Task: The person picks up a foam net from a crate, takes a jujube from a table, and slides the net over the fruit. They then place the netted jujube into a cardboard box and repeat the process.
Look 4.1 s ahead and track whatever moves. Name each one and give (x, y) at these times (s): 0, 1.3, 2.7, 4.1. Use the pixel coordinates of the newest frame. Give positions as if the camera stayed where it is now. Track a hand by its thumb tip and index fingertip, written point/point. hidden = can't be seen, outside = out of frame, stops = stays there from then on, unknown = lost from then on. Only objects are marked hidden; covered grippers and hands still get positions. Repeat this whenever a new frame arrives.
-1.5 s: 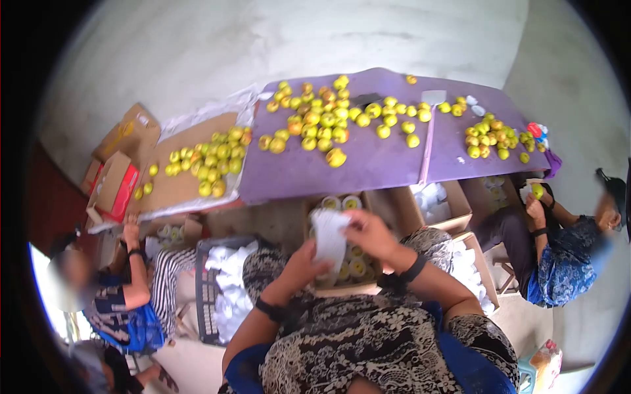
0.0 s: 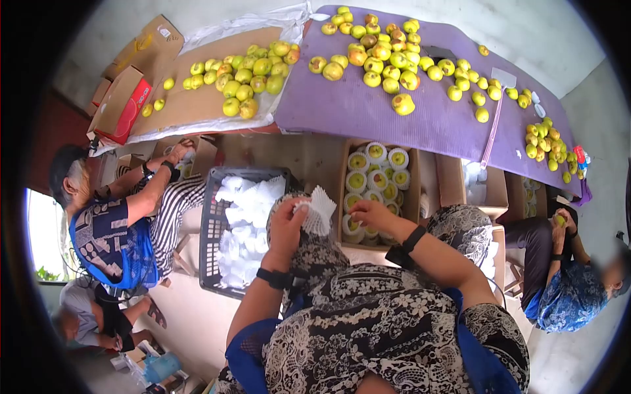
white foam net sleeve: (317, 211) (322, 206) (347, 198) (384, 223)
yellow-green jujube: (409, 81) (409, 78) (422, 178) (391, 232)
left hand: (305, 208)/(308, 201) (307, 208)/(310, 200) (337, 189)/(341, 186) (391, 220)/(387, 213)
right hand: (352, 214)/(351, 214) (407, 78)/(422, 78) (452, 197)/(423, 157) (408, 251)/(400, 194)

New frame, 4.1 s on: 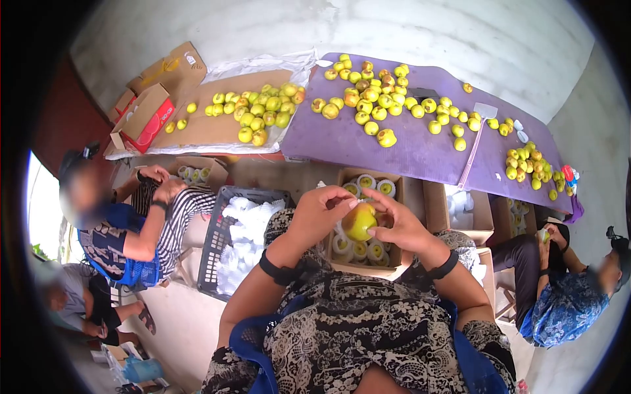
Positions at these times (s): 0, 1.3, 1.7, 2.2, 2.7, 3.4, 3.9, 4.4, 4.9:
white foam net sleeve: (351, 209) (371, 188) (374, 184) (368, 183) (347, 183) (338, 201) (321, 207) (342, 217) (350, 218)
yellow-green jujube: (360, 222) (389, 201) (384, 200) (380, 198) (361, 194) (337, 199) (324, 207) (346, 219) (357, 217)
left hand: (354, 203)/(353, 201) (372, 236)/(371, 232) (368, 225)/(361, 214) (366, 223)/(365, 209) (349, 210)/(376, 186) (358, 228)/(329, 180) (348, 227)/(324, 181) (367, 232)/(365, 204) (364, 237)/(338, 184)
right hand: (372, 234)/(365, 190) (379, 225)/(400, 190) (388, 218)/(396, 192) (387, 215)/(391, 190) (359, 220)/(381, 182) (393, 217)/(389, 204) (352, 226)/(342, 218) (361, 239)/(336, 218) (370, 242)/(349, 194)

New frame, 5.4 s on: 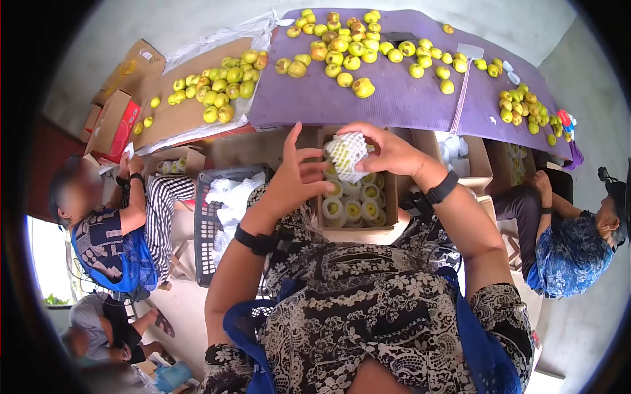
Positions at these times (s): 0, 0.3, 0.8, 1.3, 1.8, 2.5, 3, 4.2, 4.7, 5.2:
white foam net sleeve: (348, 156) (367, 189) (354, 197) (351, 197) (350, 205) stops
yellow-green jujube: (346, 156) (367, 188) (354, 197) (351, 197) (350, 204) stops
white foam net sleeve: hidden hidden hidden hidden hidden (257, 257) (239, 208) (315, 193) (320, 208) (301, 225)
left hand: (333, 189)/(299, 129) (295, 201)/(291, 176) (294, 195)/(295, 186) (295, 194)/(296, 184) (247, 248)/(245, 244) (269, 265)/(265, 261) (232, 220)/(221, 211) (303, 194)/(295, 176) (320, 214)/(317, 192) (290, 224)/(288, 215)
right hand: (360, 175)/(339, 137) (366, 194)/(366, 181) (350, 210)/(358, 194) (353, 202)/(358, 192) (371, 195)/(371, 195) (370, 209)/(370, 210) (322, 194)/(315, 184) (331, 208)/(330, 194) (335, 199)/(332, 192) (401, 128)/(403, 121)

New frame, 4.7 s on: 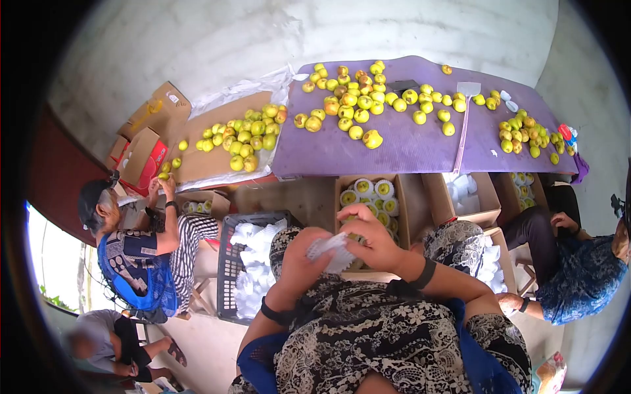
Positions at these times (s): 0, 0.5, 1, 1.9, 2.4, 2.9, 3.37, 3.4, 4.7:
pink and white fly swatter: (463, 128) (463, 128) (468, 120) (521, 63) (580, 111) (599, 133) (607, 145) (607, 145) (615, 159)
white foam net sleeve: (331, 251) (317, 268) (303, 264) (301, 264) (300, 263) stops
left hand: (332, 257)/(329, 237) (307, 266)/(305, 258) (296, 263)/(297, 263) (295, 264)/(295, 262) (293, 264)/(294, 262) (292, 265)/(293, 264) (290, 263)/(292, 262) stops
right hand: (345, 244)/(342, 238) (408, 176)/(409, 169) (457, 166)/(463, 159) (486, 127)/(497, 116) (528, 134)/(551, 118) (547, 155)/(575, 141) (553, 160)/(584, 149) (552, 161)/(584, 149) (573, 170)/(606, 159)

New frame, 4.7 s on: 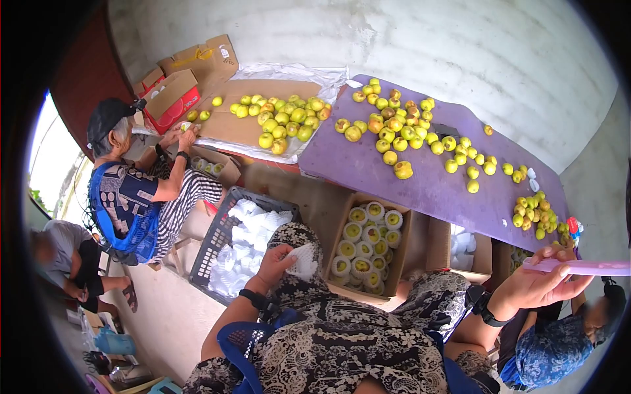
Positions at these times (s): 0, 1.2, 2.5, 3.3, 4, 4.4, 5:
pink and white fly swatter: (601, 268) (525, 98) (494, 195) (491, 203) stops
white foam net sleeve: (302, 261) (302, 260) (305, 258) (382, 246) (369, 268) (375, 267) (380, 252)
left hand: (295, 258)/(295, 258) (296, 258)/(297, 258) (297, 257)/(297, 253) (335, 249)/(338, 236) outside (380, 301)/(404, 228) (372, 248)/(372, 238)
right hand: (570, 268)/(595, 268) (464, 224)/(484, 204) (470, 237)/(485, 226) (396, 240)/(397, 233) (381, 259)/(379, 252) (388, 261)/(388, 251) (393, 259)/(397, 243)

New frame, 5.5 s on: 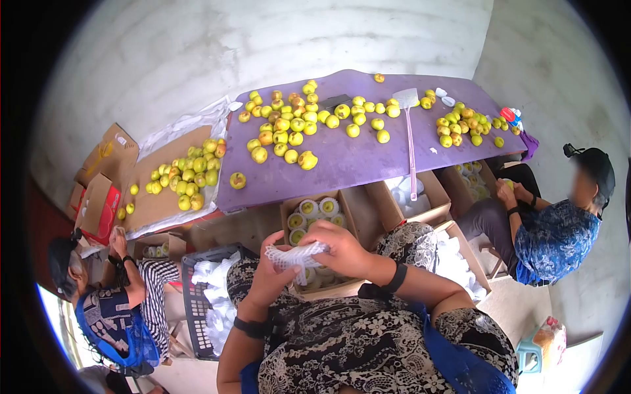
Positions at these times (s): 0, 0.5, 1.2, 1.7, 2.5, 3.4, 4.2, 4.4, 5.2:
pink and white fly swatter: (410, 142) (410, 142) (410, 142) (410, 142) (419, 133) (451, 40) (515, 120) (532, 106) (502, 128)
white foam net sleeve: (295, 257) (288, 249) (295, 274) (266, 263) (222, 262) (229, 253) (245, 244) (246, 243) (252, 240)
left hand: (292, 264)/(281, 235) (296, 263)/(298, 252) (320, 280)/(319, 269) (283, 267)/(279, 264) (235, 264)/(237, 271) (258, 255)/(253, 259) (289, 240)/(285, 246) (293, 239)/(289, 245) (309, 224)/(307, 231)
right hand: (313, 254)/(303, 244) (309, 262)/(296, 234) (291, 277)/(287, 275) (349, 194)/(353, 183) (420, 187)/(425, 170) (474, 121)/(480, 105) (504, 161)/(512, 151) (509, 160)/(519, 151) (500, 167)/(500, 160)

